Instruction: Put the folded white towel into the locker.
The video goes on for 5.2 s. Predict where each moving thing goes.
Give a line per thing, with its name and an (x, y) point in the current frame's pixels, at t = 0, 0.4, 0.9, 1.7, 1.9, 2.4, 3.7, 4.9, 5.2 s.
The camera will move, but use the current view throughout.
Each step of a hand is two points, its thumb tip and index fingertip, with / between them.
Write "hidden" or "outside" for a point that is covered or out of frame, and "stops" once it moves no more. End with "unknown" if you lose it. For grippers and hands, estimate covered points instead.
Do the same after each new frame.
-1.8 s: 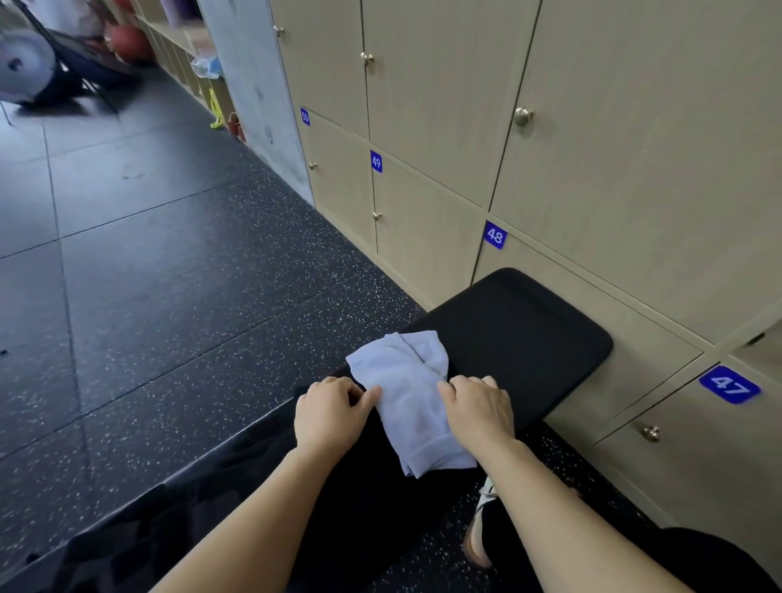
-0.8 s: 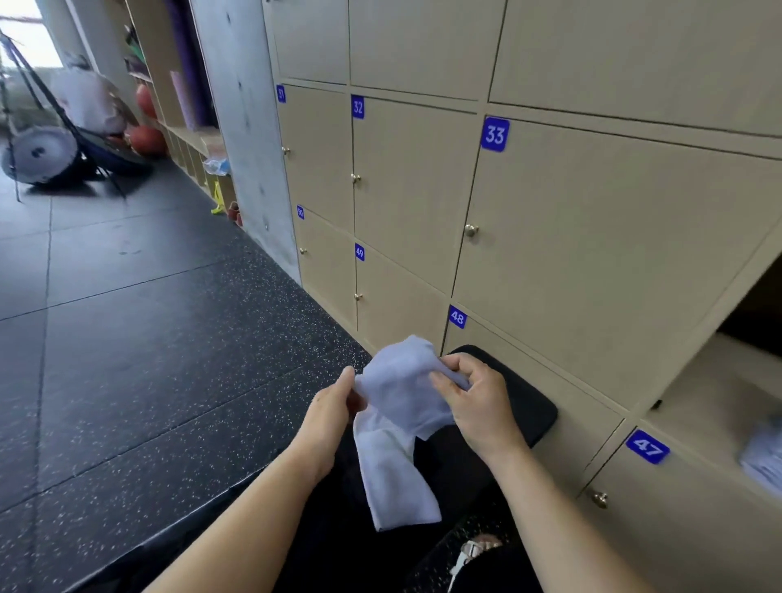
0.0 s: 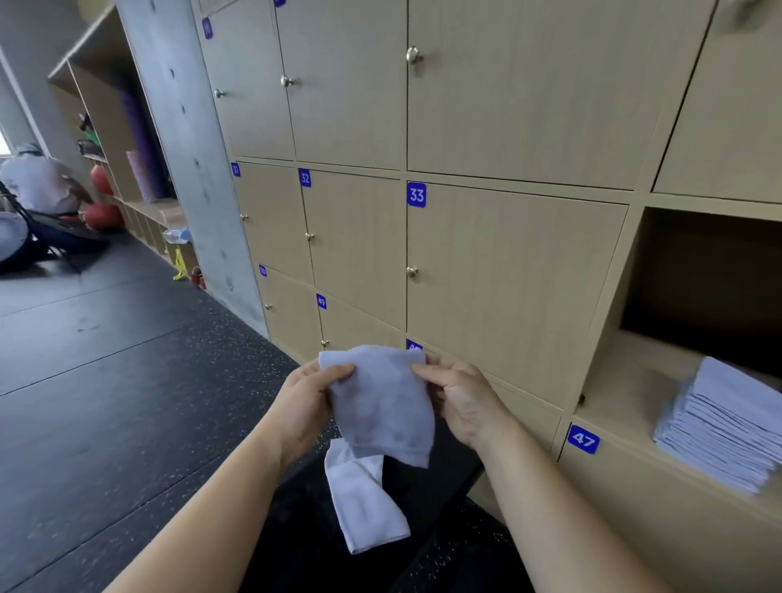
white folded towel: (381, 401) (393, 381) (392, 366) (395, 358) (397, 359) (426, 387) (484, 377) (780, 392) (759, 378)
left hand: (351, 370)/(365, 366) (357, 367)/(353, 377) (349, 342)/(347, 350) (390, 325)/(376, 347) (382, 330)/(384, 336) (399, 344)/(394, 342) (443, 339)/(430, 382) (734, 379)/(744, 379) (722, 366)/(725, 368)
right hand: (410, 366)/(403, 362) (429, 343)/(429, 340) (433, 314)/(442, 325) (413, 338)/(436, 358) (429, 335)/(432, 362) (434, 352)/(466, 373) (520, 339)/(540, 377) outside outside

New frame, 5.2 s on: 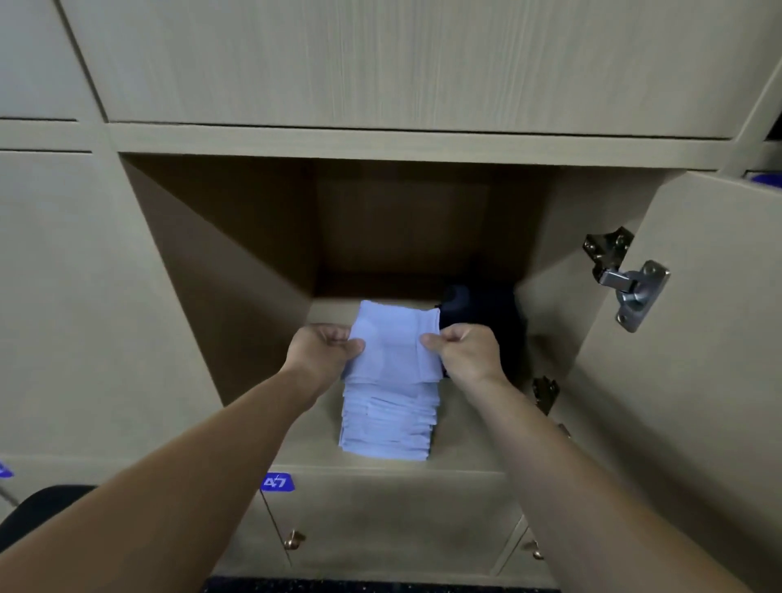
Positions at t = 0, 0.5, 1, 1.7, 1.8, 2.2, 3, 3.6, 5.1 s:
white folded towel: (395, 344) (396, 358) (396, 353) (390, 367) (388, 366) (390, 355) stops
left hand: (362, 344)/(366, 346) (366, 358)/(363, 355) (359, 338)/(357, 329) (372, 366)/(366, 339) (372, 364)/(367, 337) (350, 372)/(333, 350) unknown
right hand: (422, 335)/(433, 354) (422, 355)/(425, 365) (430, 344)/(434, 336) (400, 372)/(407, 344) (401, 370)/(405, 344) (413, 365)/(411, 346) outside outside outside

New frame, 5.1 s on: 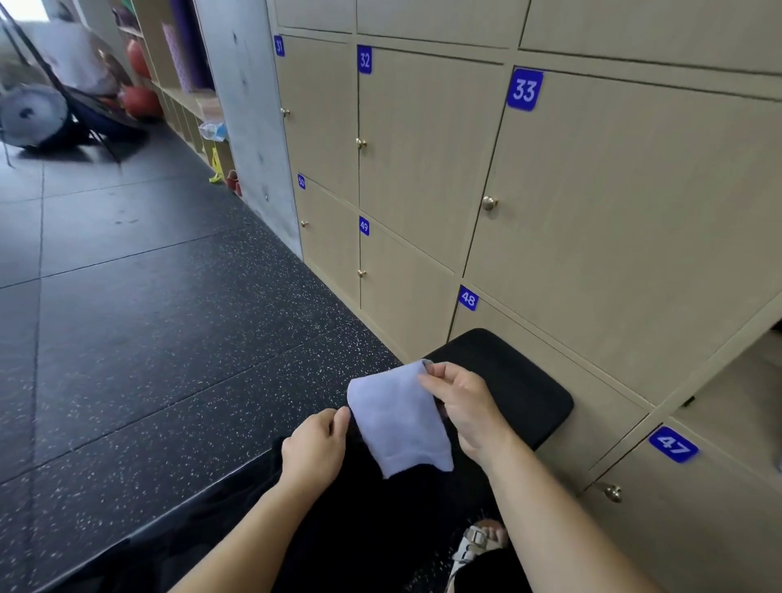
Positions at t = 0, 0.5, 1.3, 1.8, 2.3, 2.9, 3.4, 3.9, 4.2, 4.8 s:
white folded towel: (398, 418) (464, 390) (485, 393) (467, 376) (508, 400) (559, 385) (533, 402) (610, 358) (685, 365) outside
left hand: (344, 406)/(342, 439) (424, 320)/(444, 338) (427, 302)/(414, 336) (426, 274)/(427, 292) (551, 293)/(520, 297) (535, 349)/(477, 357) (479, 314)/(473, 326) (535, 276)/(507, 246) (632, 295)/(572, 367) (754, 368)/(669, 396)
right hand: (417, 377)/(413, 379) (524, 307)/(499, 334) (560, 292)/(571, 311) (537, 302)/(550, 324) (512, 304)/(535, 324) (629, 340)/(640, 250) (618, 349)/(632, 365) (690, 321)/(716, 402) (751, 323)/(781, 417) outside

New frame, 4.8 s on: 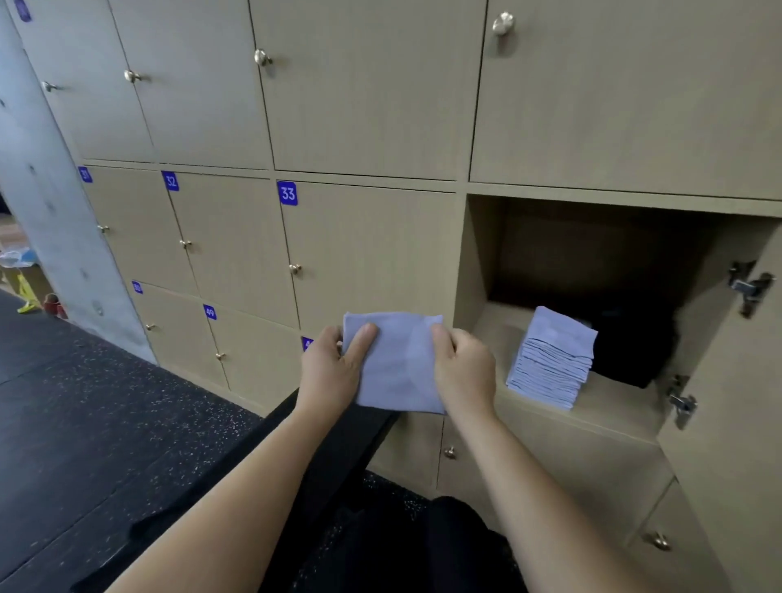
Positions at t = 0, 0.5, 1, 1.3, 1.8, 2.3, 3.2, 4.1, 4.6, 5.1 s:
white folded towel: (398, 362) (549, 391) (580, 340) (576, 315) (570, 330) (575, 329) (562, 328) (558, 332) (553, 309) (569, 303)
stack of white folded towels: (549, 369) (549, 369) (549, 369) (549, 369) (549, 369) (549, 369) (549, 369) (547, 365) (547, 340) (563, 332)
left hand: (369, 323)/(356, 351) (511, 374)/(518, 384) (548, 332)/(552, 339) (554, 305)/(554, 300) (550, 320)/(542, 313) (562, 315)/(560, 303) (569, 354)/(545, 308) (551, 400)/(516, 353) (548, 371)/(519, 330) (560, 362)/(532, 324)
right hand: (441, 322)/(449, 359) (589, 395)/(587, 403) (611, 349)/(613, 347) (602, 317)/(608, 316) (593, 332)/(601, 330) (588, 331)/(597, 316) (566, 337)/(574, 317) (565, 391)/(566, 349) (563, 360)/(560, 324) (582, 336)/(578, 314)

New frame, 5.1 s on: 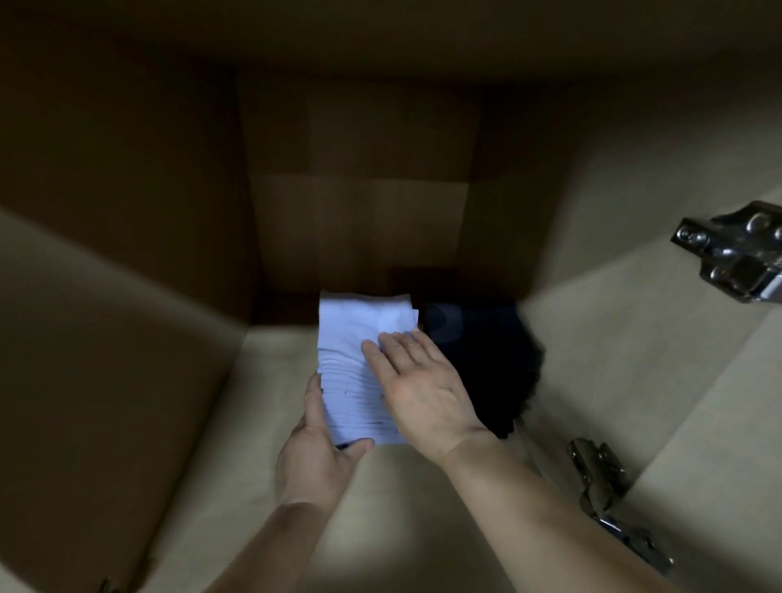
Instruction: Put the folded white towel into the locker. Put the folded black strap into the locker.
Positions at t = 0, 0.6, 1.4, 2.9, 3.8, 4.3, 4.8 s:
white folded towel: (360, 323) (365, 324) (378, 328) hidden hidden hidden hidden
stack of white folded towels: (359, 389) (364, 388) (381, 390) (350, 417) stops
left hand: (368, 438)/(307, 376) (382, 421)/(301, 335) (389, 418)/(358, 325) unknown
right hand: (393, 387)/(379, 345) (414, 414)/(412, 338) (422, 405)/(421, 324) unknown

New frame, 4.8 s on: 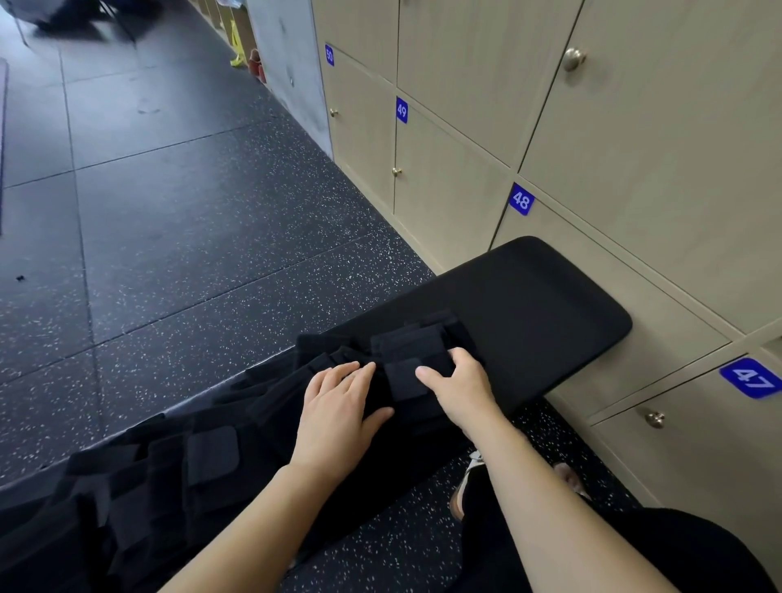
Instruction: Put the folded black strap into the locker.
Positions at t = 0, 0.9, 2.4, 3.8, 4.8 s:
folded black strap: (412, 363) (474, 312) outside outside outside
bunch of folded black straps: (412, 386) (454, 331) outside (760, 380) outside
left hand: (387, 412)/(367, 371) (405, 298)/(411, 308) outside (754, 367)/(753, 355) outside
right hand: (417, 368)/(430, 361) (477, 307)/(470, 301) outside outside outside

